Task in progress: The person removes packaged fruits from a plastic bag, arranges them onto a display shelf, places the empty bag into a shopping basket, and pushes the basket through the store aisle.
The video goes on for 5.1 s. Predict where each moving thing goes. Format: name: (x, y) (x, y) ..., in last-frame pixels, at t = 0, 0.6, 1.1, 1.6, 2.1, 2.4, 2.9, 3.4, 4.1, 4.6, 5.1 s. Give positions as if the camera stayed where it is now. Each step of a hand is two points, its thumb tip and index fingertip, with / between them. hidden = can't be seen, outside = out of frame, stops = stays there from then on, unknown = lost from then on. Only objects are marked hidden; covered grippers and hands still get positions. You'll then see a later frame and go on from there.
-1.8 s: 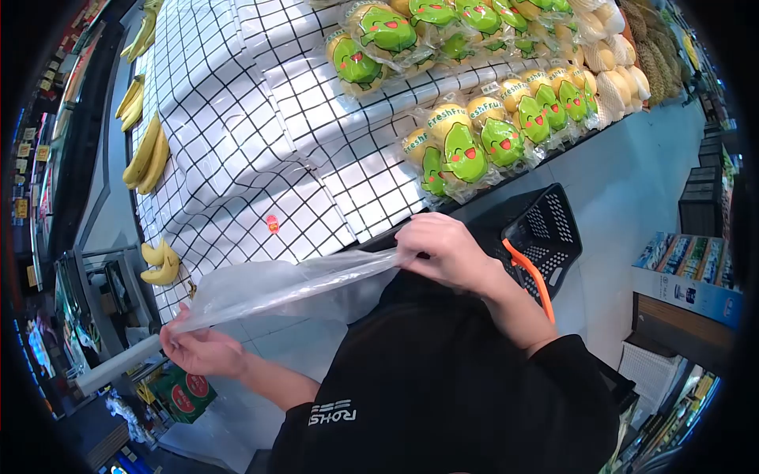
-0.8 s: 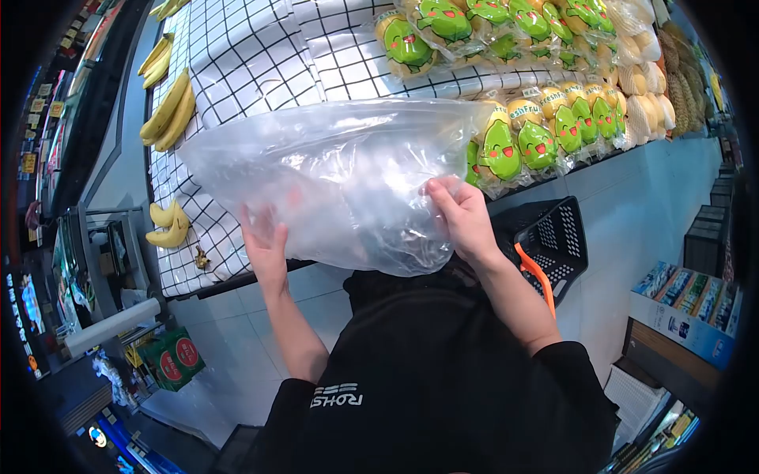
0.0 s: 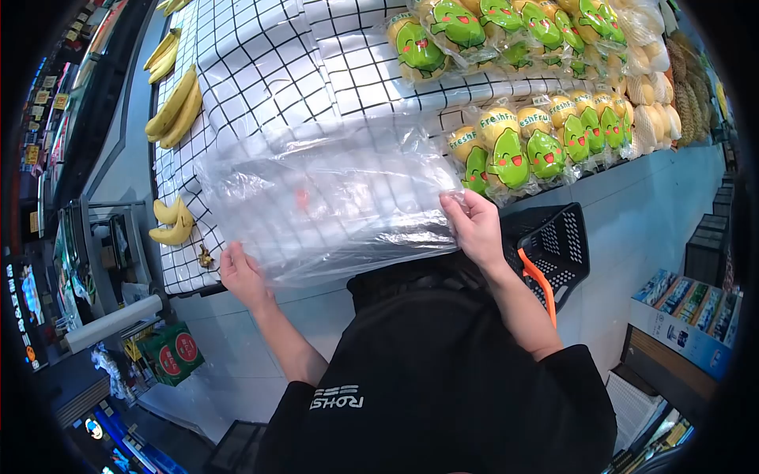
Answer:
clear plastic produce bag: (332, 201) (353, 221) (463, 245) (580, 251) (555, 280) (556, 282) (589, 271) (593, 279) (613, 259) (624, 239) (635, 232)
black shopping basket with orange handle: (548, 252) (548, 252) (548, 252) (548, 252) (547, 255) (547, 256) (548, 255) (556, 250) (576, 235) (588, 228) (595, 223)
left hand: (231, 243)/(241, 245) (373, 279)/(378, 273) (474, 290)/(474, 273) (562, 303)/(563, 290) (563, 305)/(560, 298) (565, 301)/(560, 298) (570, 303)/(565, 295) (580, 295)/(572, 288) (604, 272)/(595, 268) (618, 258)/(610, 255) (628, 245)/(621, 242)
right hand: (444, 198)/(437, 202) (400, 301)/(394, 241) (494, 285)/(483, 267) (584, 284)/(582, 276) (556, 295)/(552, 292) (558, 297)/(554, 302) (566, 296)/(561, 289) (565, 310)/(567, 309) (604, 282)/(598, 285) (621, 266)/(615, 272) (631, 254)/(626, 259)

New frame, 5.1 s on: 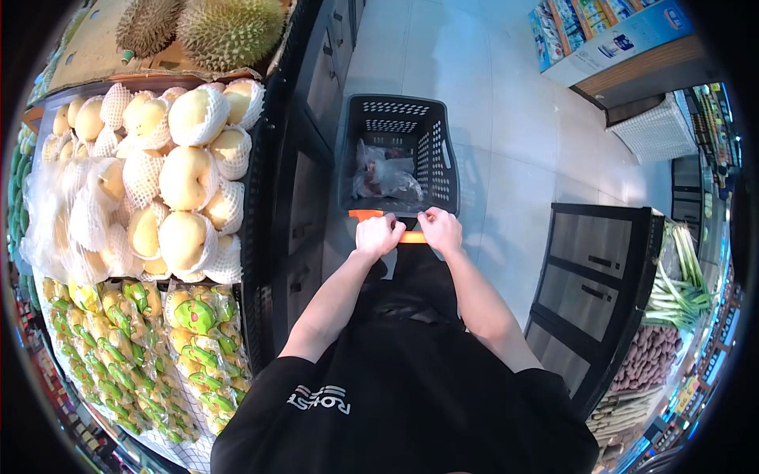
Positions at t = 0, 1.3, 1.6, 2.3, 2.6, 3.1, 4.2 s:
clear plastic produce bag: (397, 181) (425, 50) (420, 28) outside outside outside outside
black shopping basket with orange handle: (397, 158) (406, 68) (408, 50) (411, 25) (410, 13) (412, 2) outside
left hand: (400, 224)/(392, 226) (403, 68)/(395, 74) (407, 43)/(400, 49) (412, 7)/(405, 14) outside/(408, 0) outside outside
right hand: (421, 214)/(427, 217) (423, 70)/(428, 82) (424, 45)/(429, 55) (428, 9)/(433, 18) outside/(433, 4) outside outside

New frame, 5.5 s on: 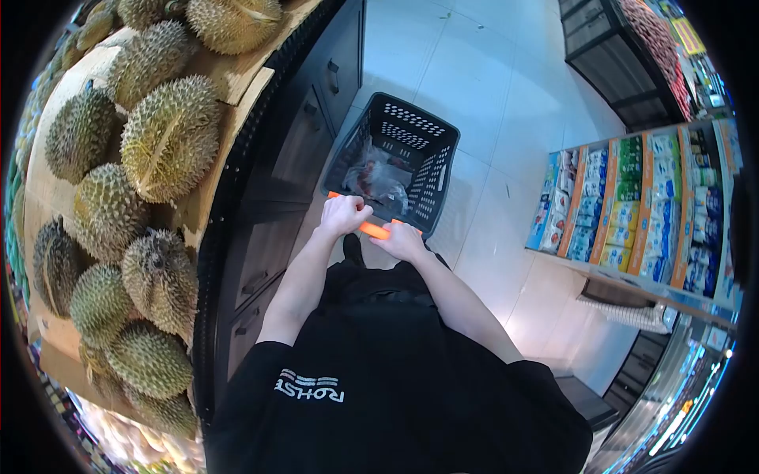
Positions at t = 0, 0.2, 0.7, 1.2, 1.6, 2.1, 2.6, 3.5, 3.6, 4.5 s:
clear plastic produce bag: (387, 184) (401, 181) (423, 181) (434, 218) (452, 233) (467, 224) (469, 196) (432, 198) (433, 199) (403, 174)
black shopping basket with orange handle: (393, 165) (402, 161) (420, 166) (426, 198) (439, 221) (457, 222) (457, 207) (420, 208) (421, 209) (394, 193)
left hand: (366, 208)/(357, 211) (376, 208)/(366, 213) (415, 223)/(408, 230) (449, 241)/(443, 247) (512, 244)/(497, 255) (539, 222)/(525, 225) (523, 185)/(517, 199) (494, 170)/(479, 181) (496, 171)/(480, 181) (481, 177)/(478, 189)
right hand: (370, 242)/(385, 239) (384, 242)/(396, 236) (436, 251)/(439, 240) (474, 257)/(470, 246) (511, 230)/(504, 227) (526, 188)/(512, 186) (503, 163)/(493, 168) (466, 151)/(458, 156) (468, 152)/(459, 158) (471, 161)/(457, 158)

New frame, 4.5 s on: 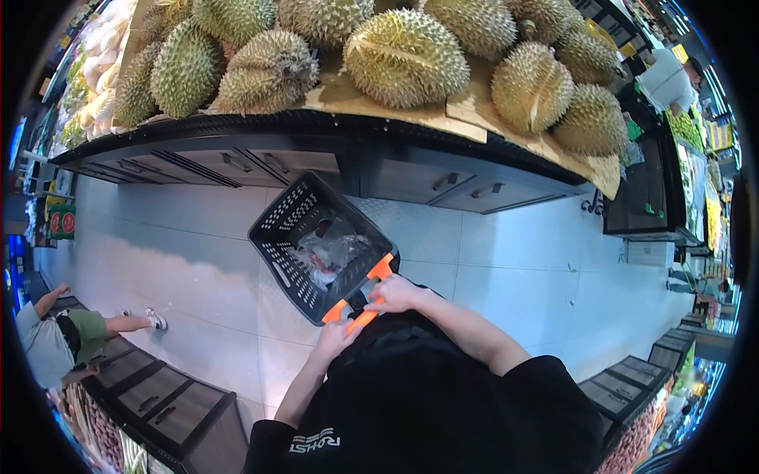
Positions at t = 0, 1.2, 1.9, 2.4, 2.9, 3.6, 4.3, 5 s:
clear plastic produce bag: (342, 250) (331, 261) (330, 267) (320, 260) (307, 260) (286, 247) (246, 237) (180, 243)
black shopping basket with orange handle: (321, 245) (318, 254) (318, 259) (308, 256) (292, 256) (271, 247) (231, 239) (170, 240)
left hand: (361, 327)/(351, 328) (333, 345)/(332, 341) (338, 340)/(339, 340) (349, 335)/(346, 337) (361, 322)/(354, 319) (343, 289)/(338, 295) (278, 266)/(283, 273) (202, 250)/(208, 256)
right hand: (369, 311)/(373, 299) (361, 328)/(366, 328) (361, 328)/(363, 325) (363, 311)/(365, 306) (359, 279)/(361, 277) (334, 245)/(335, 244) (277, 222)/(282, 223) (189, 229)/(199, 223)

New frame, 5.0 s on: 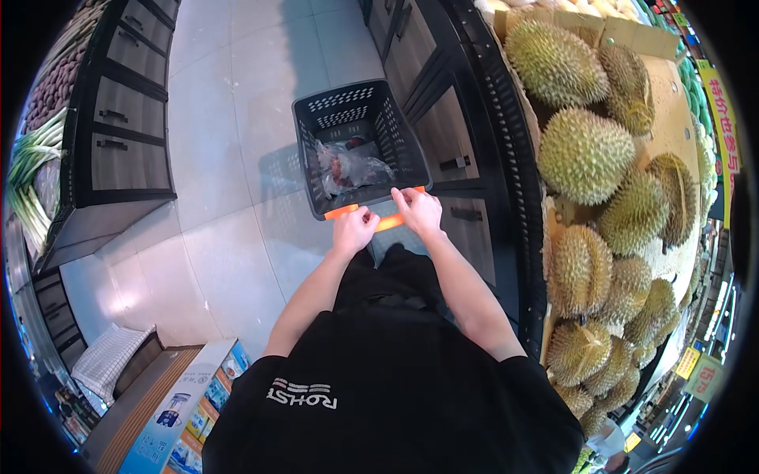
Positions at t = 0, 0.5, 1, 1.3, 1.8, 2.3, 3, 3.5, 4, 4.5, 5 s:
clear plastic produce bag: (365, 169) (350, 94) (336, 36) (321, 9) outside outside outside outside outside outside outside
black shopping basket with orange handle: (359, 148) (341, 79) (326, 25) outside outside outside outside outside outside outside outside
left hand: (375, 216)/(368, 220) (354, 139)/(347, 147) (328, 75)/(322, 82) (313, 35)/(308, 42) outside outside outside outside outside outside outside
right hand: (396, 191)/(403, 194) (375, 116)/(386, 126) (346, 57)/(356, 68) (331, 19)/(341, 32) outside outside outside outside outside outside outside

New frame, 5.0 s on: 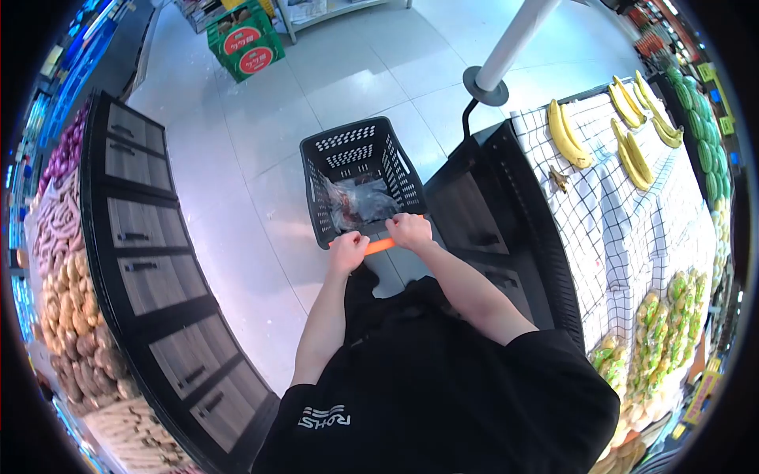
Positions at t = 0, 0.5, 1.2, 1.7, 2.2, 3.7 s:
clear plastic produce bag: (371, 201) (353, 149) (375, 81) (388, 59) (404, 47) (502, 47)
black shopping basket with orange handle: (362, 181) (352, 130) (375, 69) (393, 50) (415, 42) (509, 44)
left hand: (366, 237)/(360, 242) (344, 179)/(336, 186) (343, 99)/(334, 106) (359, 64)/(352, 69) (379, 47)/(374, 51) (478, 34)/(472, 36)
right hand: (389, 221)/(395, 224) (368, 173)/(375, 180) (355, 105)/(364, 124) (368, 72)/(370, 86) (386, 53)/(386, 65) (487, 38)/(487, 49)

